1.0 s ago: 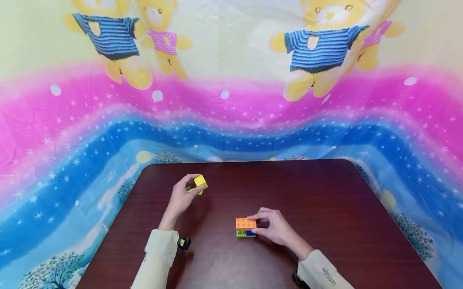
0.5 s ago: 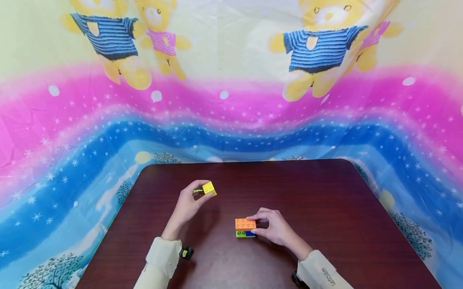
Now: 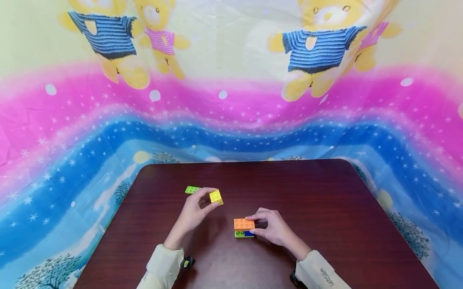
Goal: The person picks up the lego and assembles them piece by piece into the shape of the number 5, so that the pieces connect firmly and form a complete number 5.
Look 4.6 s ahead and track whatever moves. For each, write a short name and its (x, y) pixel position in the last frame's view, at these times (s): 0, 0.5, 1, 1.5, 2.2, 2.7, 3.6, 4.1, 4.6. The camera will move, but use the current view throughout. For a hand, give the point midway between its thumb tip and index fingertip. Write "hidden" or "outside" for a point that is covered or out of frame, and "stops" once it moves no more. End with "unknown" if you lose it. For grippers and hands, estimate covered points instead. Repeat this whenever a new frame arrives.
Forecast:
yellow square lego brick: (216, 197) (225, 206) (233, 214) (236, 217) stops
left hand: (221, 198) (230, 207) (238, 215) (242, 219) (244, 220) stops

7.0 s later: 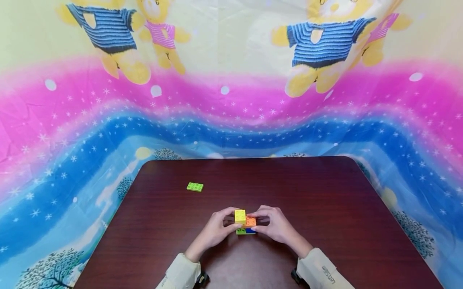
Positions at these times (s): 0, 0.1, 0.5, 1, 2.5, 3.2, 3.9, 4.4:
flat lime green lego plate: (195, 186) (195, 186) (195, 186) (195, 186) (200, 189) (202, 185) (209, 182) (219, 186)
left hand: (246, 220) (245, 220) (241, 216) (210, 188) (198, 190) (200, 186) (209, 185) (218, 188)

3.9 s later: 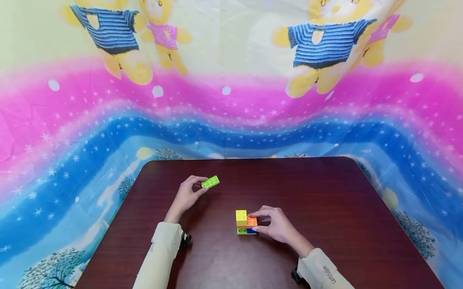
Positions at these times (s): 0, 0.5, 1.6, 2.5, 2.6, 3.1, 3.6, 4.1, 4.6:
flat lime green lego plate: (211, 182) (220, 186) (240, 202) (246, 210) (247, 210) (247, 211) stops
left hand: (210, 185) (220, 188) (239, 205) (246, 213) stops

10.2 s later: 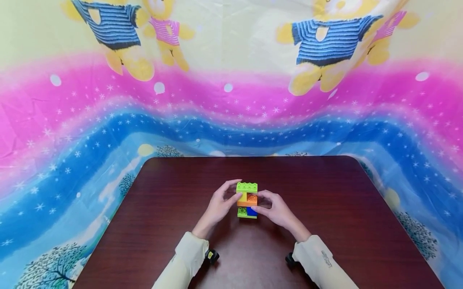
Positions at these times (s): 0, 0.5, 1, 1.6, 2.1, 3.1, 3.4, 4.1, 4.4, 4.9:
yellow square lego brick: (243, 197) (242, 186) stops
flat lime green lego plate: (247, 187) (247, 178) (246, 175) (247, 174) (246, 174) (246, 177) (246, 178) stops
orange, blue and green lego stack: (247, 208) (248, 200) (247, 197) (247, 195) (247, 196) (247, 197) stops
left hand: (244, 187) (243, 178) (242, 177) (243, 176) (243, 177) (242, 180) stops
right hand: (254, 203) (253, 192) (253, 189) (253, 189) (252, 193) (253, 197) stops

